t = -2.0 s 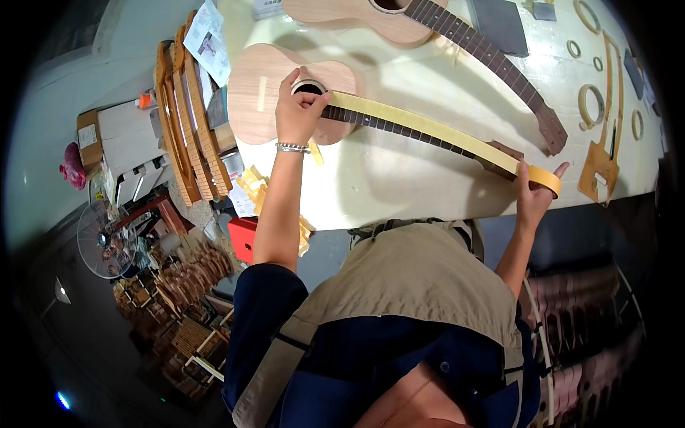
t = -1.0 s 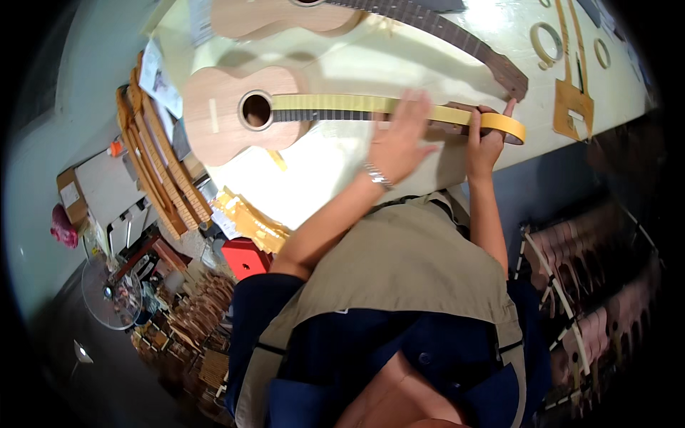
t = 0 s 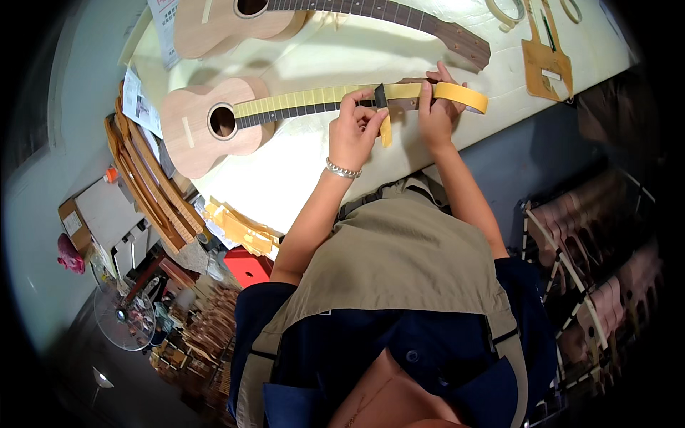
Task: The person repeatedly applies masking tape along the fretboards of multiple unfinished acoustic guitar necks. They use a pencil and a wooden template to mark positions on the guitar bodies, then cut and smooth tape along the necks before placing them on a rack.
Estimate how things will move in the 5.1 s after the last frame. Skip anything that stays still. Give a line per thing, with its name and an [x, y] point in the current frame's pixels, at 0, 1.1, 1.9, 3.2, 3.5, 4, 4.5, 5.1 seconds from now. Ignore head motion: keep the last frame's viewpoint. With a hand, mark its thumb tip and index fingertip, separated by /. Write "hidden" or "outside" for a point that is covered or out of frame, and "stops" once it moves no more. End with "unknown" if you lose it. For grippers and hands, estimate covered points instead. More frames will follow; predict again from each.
yellow masking tape roll: [459, 98] [436, 112] [450, 96] [442, 95] [443, 94] [474, 69] [537, 69] [509, 69]
blade with yellow handle: [383, 113] hidden [366, 140] [377, 107] [381, 105] [350, 60] [343, 63] [343, 63]
left hand: [384, 114]/[370, 99] [386, 117]/[377, 114] [246, 115]/[239, 110] [382, 114]/[367, 91] [387, 109]/[372, 78] [356, 64]/[354, 41] [296, 24]/[293, 27] [270, 3]/outside
right hand: [426, 85]/[438, 64] [411, 115]/[440, 72] [417, 91]/[469, 60] [407, 92]/[425, 63] [405, 92]/[419, 64] [444, 61]/[462, 39] [564, 85]/[552, 58] [486, 53]/[526, 49]

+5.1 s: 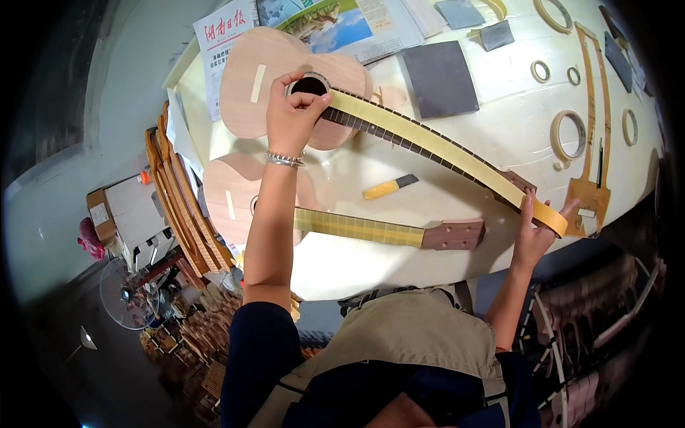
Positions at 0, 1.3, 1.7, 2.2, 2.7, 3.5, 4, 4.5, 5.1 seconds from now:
yellow masking tape roll: [546, 217] [539, 209] [535, 211] [503, 258] [512, 215] [549, 219] [546, 213] [538, 212] [534, 213]
blade with yellow handle: [390, 187] [395, 182] [473, 181] [472, 173] [458, 182] [435, 195] [435, 195] [449, 189] [468, 182]
left hand: [328, 96]/[301, 77] [394, 186]/[393, 175] [474, 185]/[476, 150] [472, 182]/[480, 152] [480, 205]/[475, 197] [330, 100]/[324, 91] [351, 142]/[330, 91] [455, 214]/[480, 186] [470, 181]/[470, 156]
right hand: [530, 197]/[570, 195] [521, 188]/[552, 182] [517, 187]/[546, 175] [469, 235]/[470, 230] [503, 225]/[536, 198] [530, 199]/[568, 195] [529, 190]/[575, 200] [520, 187]/[557, 188] [520, 188]/[546, 180]

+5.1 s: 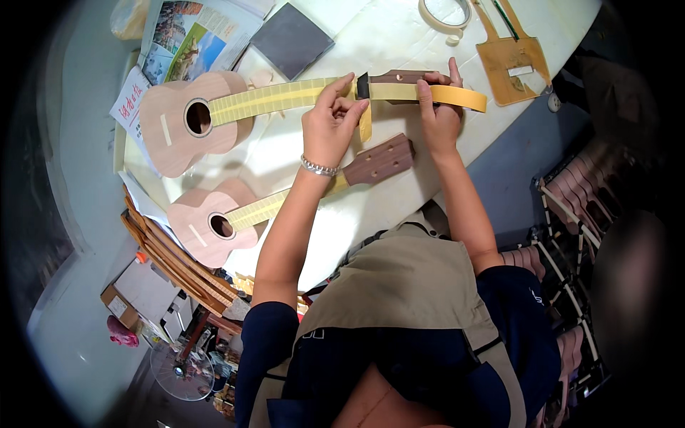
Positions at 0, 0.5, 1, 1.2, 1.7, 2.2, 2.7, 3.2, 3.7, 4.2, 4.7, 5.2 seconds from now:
unfinished wooden ukulele: [241, 218] [241, 218] [241, 218] [241, 218] outside [302, 390] [402, 378] [486, 297] [473, 285] [456, 296] [445, 290] [445, 281]
unfinished wooden ukulele: [224, 109] [224, 109] [224, 109] [221, 99] [164, 267] [271, 339] [376, 401] [495, 294] [483, 285] [465, 293] [456, 288] [456, 274]
yellow masking tape roll: [457, 98] [410, 184] [372, 15] stops
blade with yellow handle: [364, 107] [364, 106] [352, 132] stops
left hand: [363, 105]/[352, 84] [364, 100]/[355, 80] [310, 105]/[304, 85] [287, 105]/[285, 79] [102, 313]/[83, 298] [194, 397]/[166, 372] outside [489, 308]/[516, 300] [443, 247]/[444, 231] [448, 241]/[448, 229] [460, 246]/[459, 236] [451, 249]/[448, 239]
right hand: [421, 83]/[449, 61] [368, 158]/[359, 141] [338, 203]/[332, 193] [306, 191]/[295, 190] outside/[435, 409] outside/[183, 409] [363, 393]/[410, 408] [491, 277]/[499, 277] [482, 290]/[474, 290] [471, 305]/[468, 308] [462, 302]/[461, 301] [458, 273]/[459, 277]

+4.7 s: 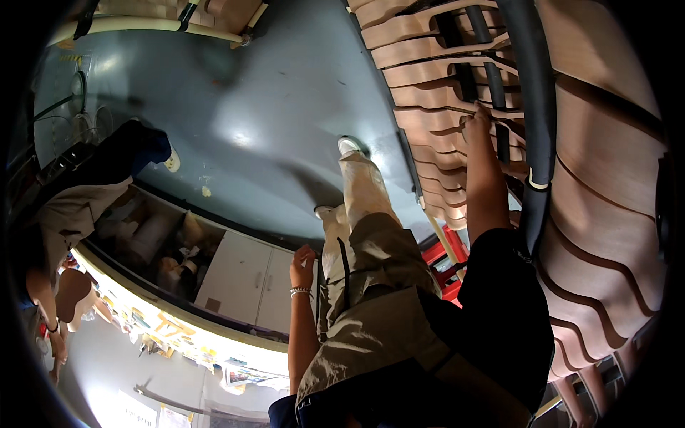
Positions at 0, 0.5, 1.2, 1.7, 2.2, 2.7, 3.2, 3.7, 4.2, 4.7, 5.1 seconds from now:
unfinished wooden ukulele: [452, 140] [437, 140] hidden hidden hidden hidden hidden hidden hidden hidden hidden
unfinished wooden ukulele: [449, 120] [428, 119] hidden hidden hidden hidden hidden hidden hidden hidden hidden
unfinished wooden ukulele: hidden hidden [414, 60] [284, 273] [302, 409] [301, 373] [296, 385] stops
unfinished wooden ukulele: hidden hidden [415, 83] [316, 223] [237, 366] [232, 362] [237, 350] [249, 353] [250, 357] [245, 371] [245, 372]
blade with yellow handle: [249, 358] [249, 358] [249, 358] [249, 358] [249, 358] [249, 358] [260, 353] [270, 365] stops
long brown slotted template: [173, 326] [173, 326] [173, 326] [173, 326] [173, 326] [173, 326] [173, 326] [173, 326] [173, 326] [239, 372] [248, 368]
green pencil: [169, 330] [169, 330] [169, 330] [169, 330] [169, 330] [169, 330] [169, 330] [167, 333] [174, 326] [232, 371] [241, 369]
left hand: [313, 253]/[307, 246] [322, 255]/[317, 250] [337, 249]/[332, 245] [305, 257]/[276, 255] [287, 391]/[285, 385] [291, 369]/[292, 366] [263, 343]/[267, 344] [276, 362]/[283, 359] [269, 355]/[276, 353] [254, 352]/[266, 369] [253, 345]/[259, 361]
right hand: [475, 104]/[475, 105] [425, 117]/[435, 108] [414, 71]/[429, 73] [289, 261]/[276, 239] [204, 401]/[202, 396] [225, 382]/[227, 372] [240, 371]/[241, 363] [170, 324]/[164, 319] [176, 311]/[171, 318] [238, 357]/[232, 362] [242, 354]/[243, 362]

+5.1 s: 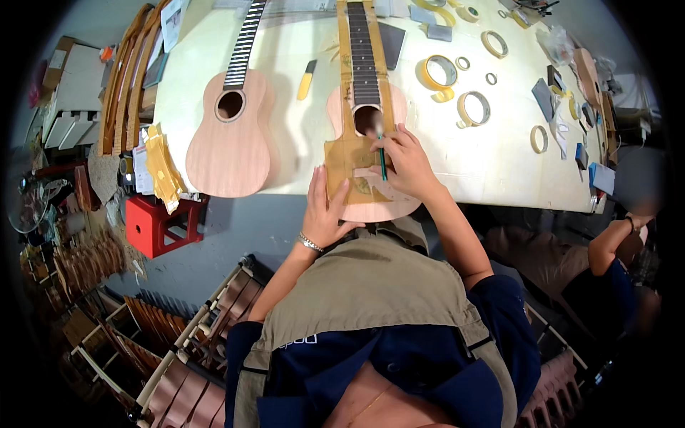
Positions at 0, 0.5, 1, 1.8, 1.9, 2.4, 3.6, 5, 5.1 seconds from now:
long brown slotted template: [364, 128] [368, 140] [366, 139] [239, 107] [237, 108] [233, 119] [243, 118] [440, 207] [434, 192]
green pencil: [382, 154] [378, 190] [418, 166] [263, 121] [251, 128] [237, 139] [283, 133] [492, 249] [497, 249]
left hand: [363, 224]/[346, 179] [364, 223]/[350, 180] [363, 224]/[347, 181] [242, 203]/[207, 157] [243, 204]/[208, 156] [248, 205]/[226, 161] [238, 206]/[217, 159] outside outside
right hand: [378, 162]/[375, 138] [371, 185]/[370, 180] [405, 155]/[403, 150] [278, 122]/[289, 122] [272, 126]/[281, 120] [261, 149]/[255, 125] [291, 128]/[304, 139] [463, 239]/[474, 252] [472, 238]/[481, 252]

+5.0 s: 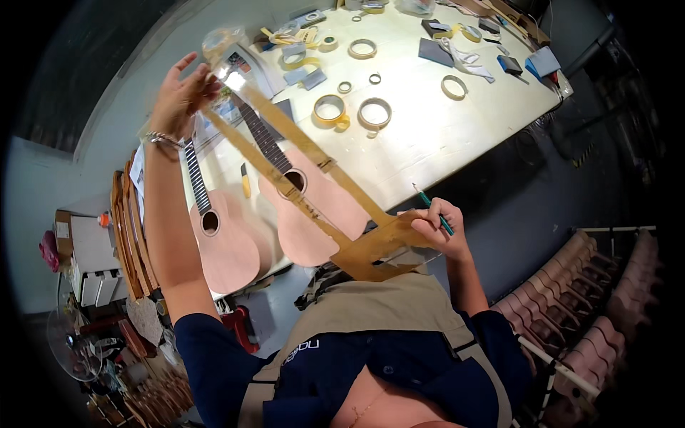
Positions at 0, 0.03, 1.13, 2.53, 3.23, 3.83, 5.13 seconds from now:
blade with yellow handle: [245, 180] [245, 180] [245, 180] [245, 180] [247, 175] [337, 230] hidden
long brown slotted template: [337, 209] [352, 202] [419, 137] stops
green pencil: [433, 210] [441, 207] [417, 126] stops
cream masking tape roll: [374, 113] [374, 113] [373, 111] [363, 184] [365, 184] [362, 186] [220, 254]
left hand: [203, 66]/[197, 58] [209, 60]/[197, 59] [275, 221]/[270, 213] [312, 231]/[304, 235] [246, 181]/[237, 182] [330, 221]/[327, 225] [229, 266]/[226, 264]
right hand: [413, 221]/[434, 225] [424, 215]/[444, 221] [367, 118]/[375, 119] [353, 196]/[335, 183] [353, 198]/[337, 188] [349, 198]/[338, 192] [227, 263]/[228, 235]

